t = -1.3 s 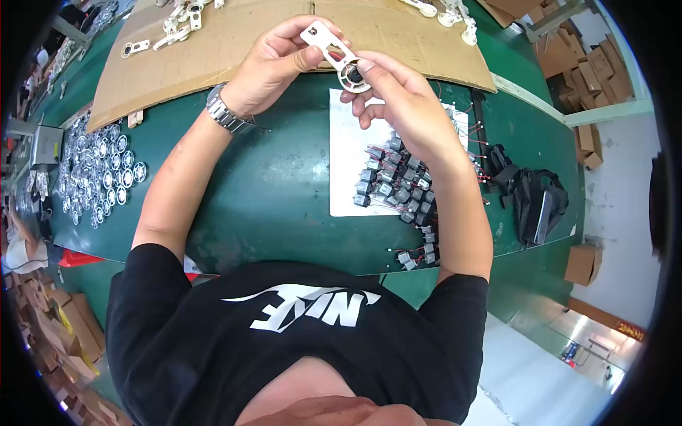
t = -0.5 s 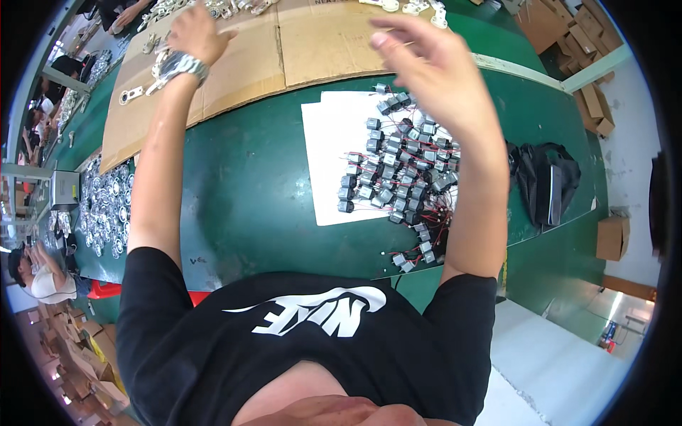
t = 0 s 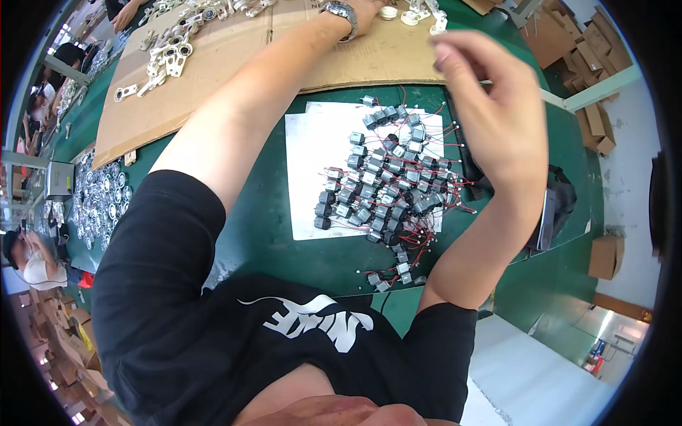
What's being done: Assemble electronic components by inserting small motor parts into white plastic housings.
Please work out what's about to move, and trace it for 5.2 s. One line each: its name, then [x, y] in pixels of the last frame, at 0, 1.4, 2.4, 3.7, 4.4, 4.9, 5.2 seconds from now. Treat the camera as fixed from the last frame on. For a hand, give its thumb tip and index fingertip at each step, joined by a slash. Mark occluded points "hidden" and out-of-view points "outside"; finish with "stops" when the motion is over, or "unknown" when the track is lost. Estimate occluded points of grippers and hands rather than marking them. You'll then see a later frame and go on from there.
white plastic housing: [384, 13] [274, 41] [262, 72] [279, 99] [282, 99] [284, 92] [291, 97]
small motor with wires: hidden [380, 80] [317, 65] [300, 94] [300, 95] [306, 88] [309, 96]
left hand: [369, 13]/[375, 10] [268, 60]/[267, 52] [244, 83]/[256, 58] [266, 102]/[274, 88] [271, 114]/[269, 96] [261, 103]/[263, 87] [263, 112]/[270, 90]
right hand: [446, 51]/[440, 46] [363, 87]/[372, 74] [318, 73]/[313, 49] [307, 102]/[295, 82] [311, 104]/[298, 89] [313, 95]/[310, 83] [302, 87]/[313, 77]

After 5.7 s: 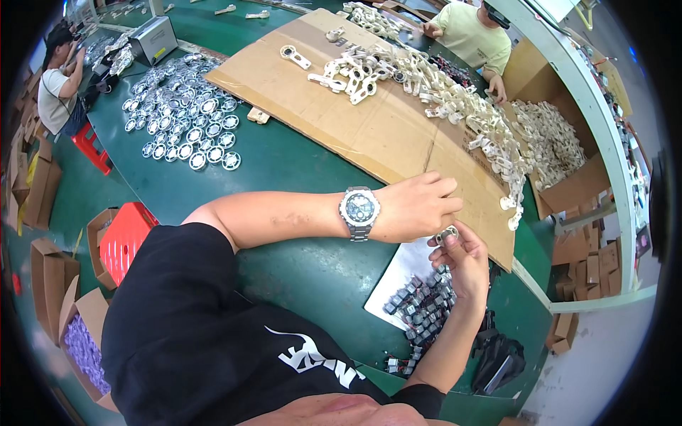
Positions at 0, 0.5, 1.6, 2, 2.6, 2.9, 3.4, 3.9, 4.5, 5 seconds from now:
white plastic housing: [444, 232] [444, 227] [445, 221] [448, 223] [385, 100] [377, 107] stops
white plastic housing: hidden hidden hidden hidden hidden hidden hidden [442, 135] [417, 200] [421, 208]
small motor with wires: [449, 235] [447, 230] [451, 225] [455, 227] [390, 101] [380, 99] stops
small motor with wires: hidden hidden hidden hidden hidden hidden hidden [445, 257] [449, 235] [444, 242]
left hand: [429, 223]/[438, 219] [422, 216]/[445, 214] [429, 213]/[451, 212] [429, 210]/[454, 213] [383, 105]/[398, 94] [428, 145]/[440, 135] [466, 159]/[462, 145] [433, 148]/[433, 144] [406, 204]/[417, 193] [410, 212]/[422, 201]
right hand: [447, 233]/[442, 219] [448, 228]/[442, 217] [445, 228]/[445, 214] [455, 225]/[450, 211] [474, 252]/[478, 241] [438, 268]/[437, 262] [426, 271]/[438, 266] [446, 259]/[452, 250] [442, 238]/[452, 228] [438, 246]/[446, 234]

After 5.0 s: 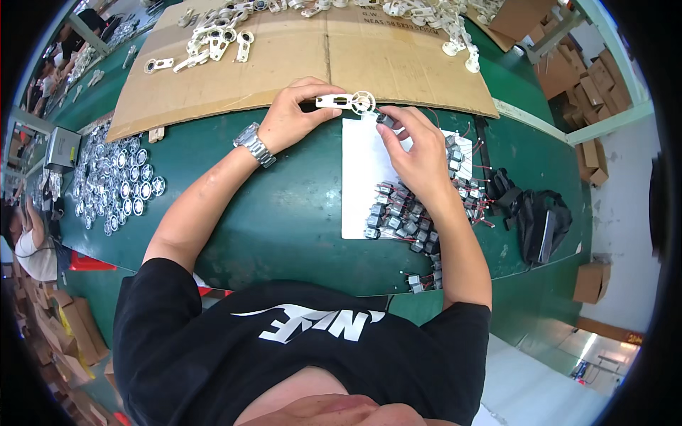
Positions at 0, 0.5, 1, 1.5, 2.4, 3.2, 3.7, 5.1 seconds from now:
white plastic housing: [345, 102] [358, 127] [352, 132] [351, 131] [352, 130] [366, 132] [363, 131] [257, 50]
small motor with wires: [387, 121] [379, 129] [377, 138] [369, 132] [372, 134] [378, 137] [377, 134] hidden
left hand: [336, 114]/[342, 95] [351, 139]/[358, 117] [350, 143]/[357, 125] [347, 139]/[350, 128] [349, 139]/[354, 122] [339, 132]/[362, 118] [342, 134]/[361, 119] [323, 44]/[330, 21]
right hand: [383, 129]/[385, 112] [386, 128]/[382, 119] [371, 152]/[378, 131] [382, 143]/[373, 124] [376, 143]/[374, 128] [373, 137]/[364, 124] [373, 131]/[362, 126] [417, 158]/[420, 149]

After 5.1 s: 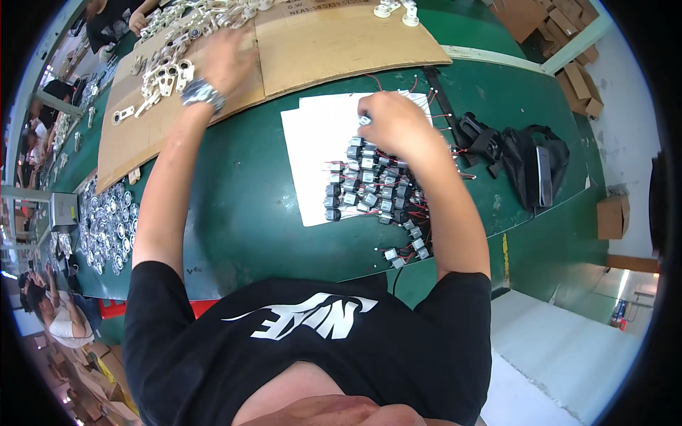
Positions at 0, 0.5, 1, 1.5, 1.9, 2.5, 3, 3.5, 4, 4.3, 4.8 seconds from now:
white plastic housing: [386, 9] [387, 11] [387, 14] [384, 15] [358, 21] [304, 39] [253, 58] [241, 51] [241, 55] [245, 55] [248, 59]
small motor with wires: [364, 119] [352, 120] [340, 121] [328, 122] [336, 124] [350, 126] [375, 90] [369, 37] [338, 54] [326, 70] [324, 71]
left hand: [251, 50]/[250, 28] [382, 21]/[383, 9] [374, 25]/[381, 4] [363, 18]/[386, 7] [357, 28]/[356, 24] [309, 52]/[300, 30] [262, 49]/[258, 35] [245, 39]/[249, 26] [242, 58]/[248, 35] stops
right hand: [367, 128]/[370, 119] [355, 134]/[358, 110] [356, 129]/[352, 119] [341, 120]/[341, 113] [349, 128]/[345, 118] [353, 136]/[354, 125] [388, 94]/[379, 80] [378, 45]/[384, 24] [327, 64]/[323, 44] [314, 79]/[315, 59] [314, 73]/[315, 65]

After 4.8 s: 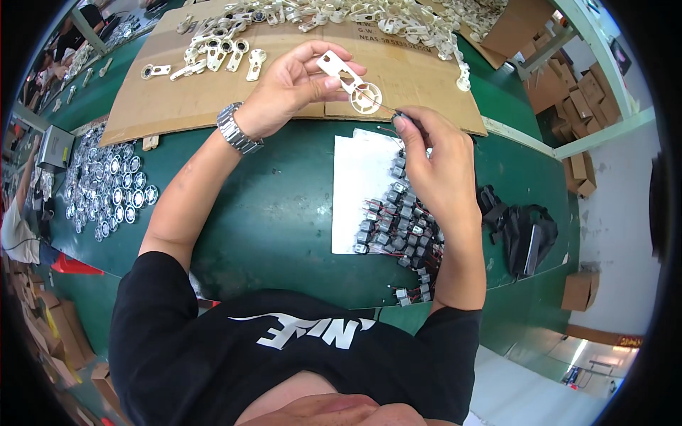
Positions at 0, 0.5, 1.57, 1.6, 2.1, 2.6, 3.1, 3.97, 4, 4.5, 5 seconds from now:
white plastic housing: [348, 81] [355, 95] [356, 97] [356, 97] [351, 101] [345, 97] [343, 95] [244, 65] stops
white plastic housing: [462, 78] [462, 78] [462, 78] [462, 78] [462, 78] [462, 78] [462, 78] [462, 78] [462, 78] [421, 67] [369, 58]
small motor with wires: [401, 118] [379, 114] [375, 110] [374, 109] [368, 116] [360, 112] [357, 107] [252, 57] stops
left hand: [338, 78]/[351, 56] [354, 104]/[361, 79] [356, 106]/[361, 80] [356, 107]/[361, 81] [348, 109]/[360, 81] [351, 108]/[358, 81] [347, 106]/[356, 82] [416, 84]/[432, 73] [423, 84]/[439, 75] [451, 93]/[452, 85] [357, 71]/[354, 61]
right hand: [403, 123]/[405, 116] [381, 122]/[387, 111] [386, 121]/[390, 110] [386, 122]/[390, 111] [372, 126]/[363, 98] [367, 117]/[360, 105] [372, 118]/[360, 102] [421, 152]/[432, 147] [417, 152]/[430, 146] [425, 168]/[432, 159] [420, 170]/[425, 161]

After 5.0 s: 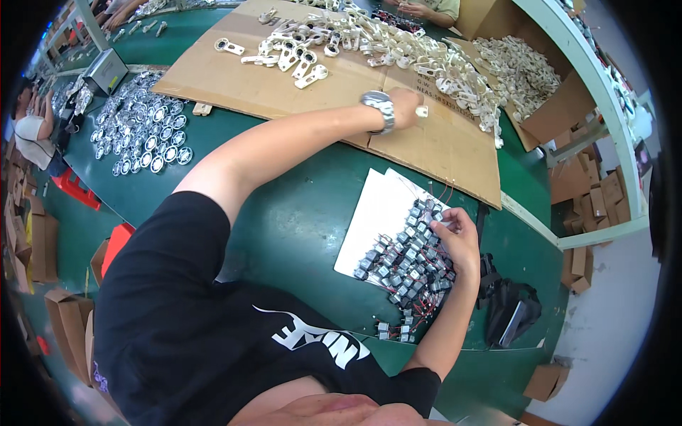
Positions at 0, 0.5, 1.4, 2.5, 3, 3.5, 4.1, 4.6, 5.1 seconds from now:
white plastic housing: [422, 111] [403, 122] [410, 137] [415, 150] [415, 142] [415, 157] [410, 154] hidden hidden
small motor with wires: [444, 223] [438, 182] [415, 158] [424, 164] [421, 157] [415, 171] [412, 163] hidden hidden
left hand: [408, 119]/[408, 109] [404, 110]/[417, 112] [405, 128]/[420, 124] [409, 149]/[421, 139] [407, 138]/[422, 125] [407, 156]/[426, 145] [404, 153]/[420, 141] [357, 77]/[365, 58] [396, 69]/[418, 66]
right hand: [434, 224]/[441, 218] [435, 192]/[444, 180] [417, 161]/[420, 167] [419, 171]/[427, 163] [421, 164]/[432, 151] [410, 173]/[410, 155] [406, 162]/[404, 150] [409, 174]/[420, 166] [446, 294]/[456, 299]

